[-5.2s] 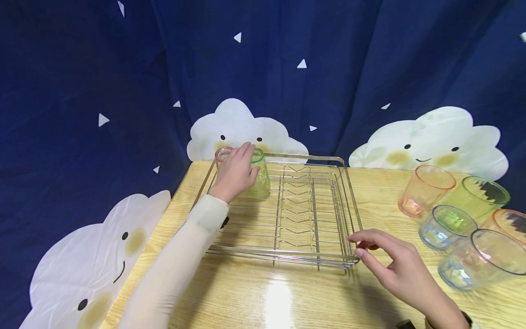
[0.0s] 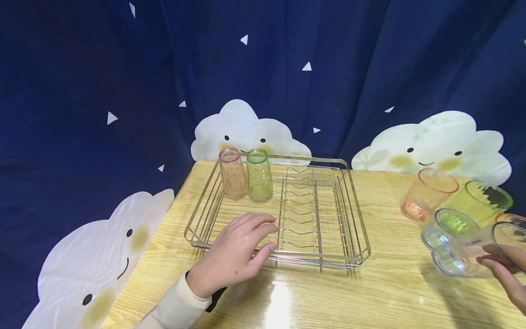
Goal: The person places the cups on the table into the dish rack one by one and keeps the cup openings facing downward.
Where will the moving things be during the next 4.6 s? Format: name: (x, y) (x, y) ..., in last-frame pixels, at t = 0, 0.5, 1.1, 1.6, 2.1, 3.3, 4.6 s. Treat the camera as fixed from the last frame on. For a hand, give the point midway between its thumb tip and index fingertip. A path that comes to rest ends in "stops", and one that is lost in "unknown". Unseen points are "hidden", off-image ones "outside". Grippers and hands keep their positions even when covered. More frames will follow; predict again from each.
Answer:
tall blue plastic cup: (478, 251) (470, 243) (458, 232) (439, 229) (417, 224) (348, 232) (325, 234)
left hand: (279, 238) (282, 240) (282, 240) (282, 237) (283, 234) (292, 235) (298, 239)

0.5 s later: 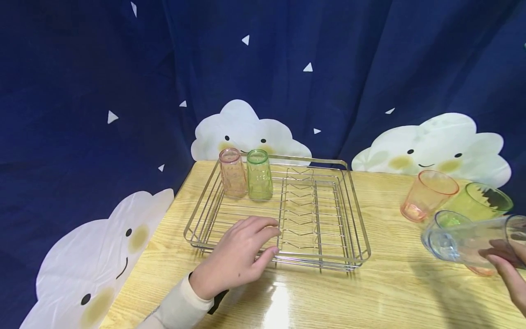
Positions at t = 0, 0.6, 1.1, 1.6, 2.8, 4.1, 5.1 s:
tall blue plastic cup: (470, 245) (459, 234) (440, 230) (418, 226) (348, 233) (325, 235) (319, 231)
left hand: (282, 240) (282, 240) (282, 237) (283, 234) (292, 236) (298, 240) (293, 233)

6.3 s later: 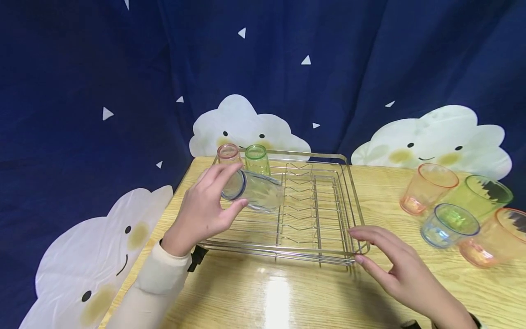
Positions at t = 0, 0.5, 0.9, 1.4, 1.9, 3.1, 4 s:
tall blue plastic cup: (253, 190) (237, 188) (235, 187) (230, 188) stops
left hand: (247, 183) (239, 172) (235, 169) (235, 170) (231, 169) (242, 183) (271, 223)
right hand: (353, 245) (362, 240) (364, 241) (363, 244) (362, 247) (369, 249) (406, 239)

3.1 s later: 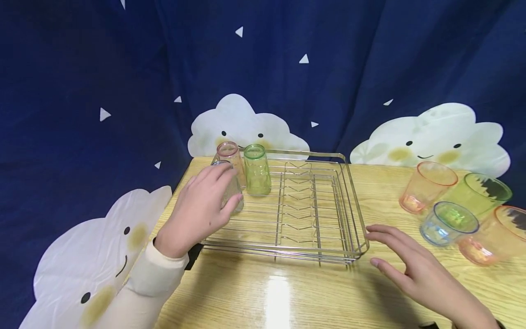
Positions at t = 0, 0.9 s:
left hand: (241, 183) (270, 223)
right hand: (368, 248) (406, 238)

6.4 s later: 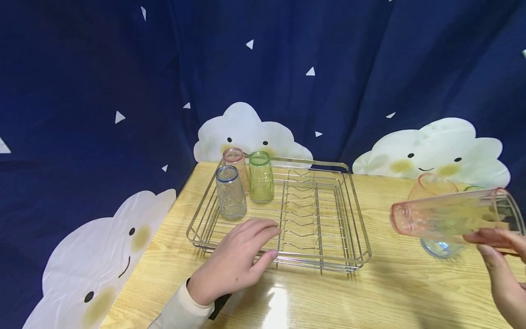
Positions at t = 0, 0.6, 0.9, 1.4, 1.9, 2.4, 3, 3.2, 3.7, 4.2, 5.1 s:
tall orange plastic cup: (454, 218) (390, 224) (366, 228) (346, 231) (337, 234) (330, 232) (328, 231) (325, 231) (308, 223) (276, 195) (259, 190)
left hand: (282, 240) (289, 238) (293, 236) (300, 239) (304, 240) (299, 237) (299, 237) (298, 237) (286, 228) (257, 201) (255, 180)
right hand: (479, 227) (419, 239) (395, 244) (380, 249) (373, 252) (363, 249) (357, 248) (355, 249) (362, 244) (369, 245) (370, 249)

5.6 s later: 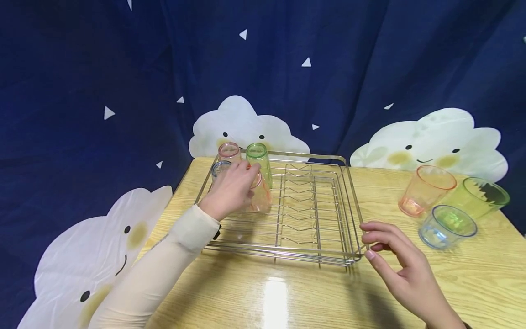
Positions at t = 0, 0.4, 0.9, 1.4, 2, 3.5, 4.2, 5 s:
left hand: (256, 182) (260, 180) (258, 175) (257, 173) (257, 184) (264, 224) (268, 228) (273, 232)
right hand: (366, 247) (364, 248) (363, 249) (363, 249) (368, 247) (427, 198) (435, 190) (425, 188)

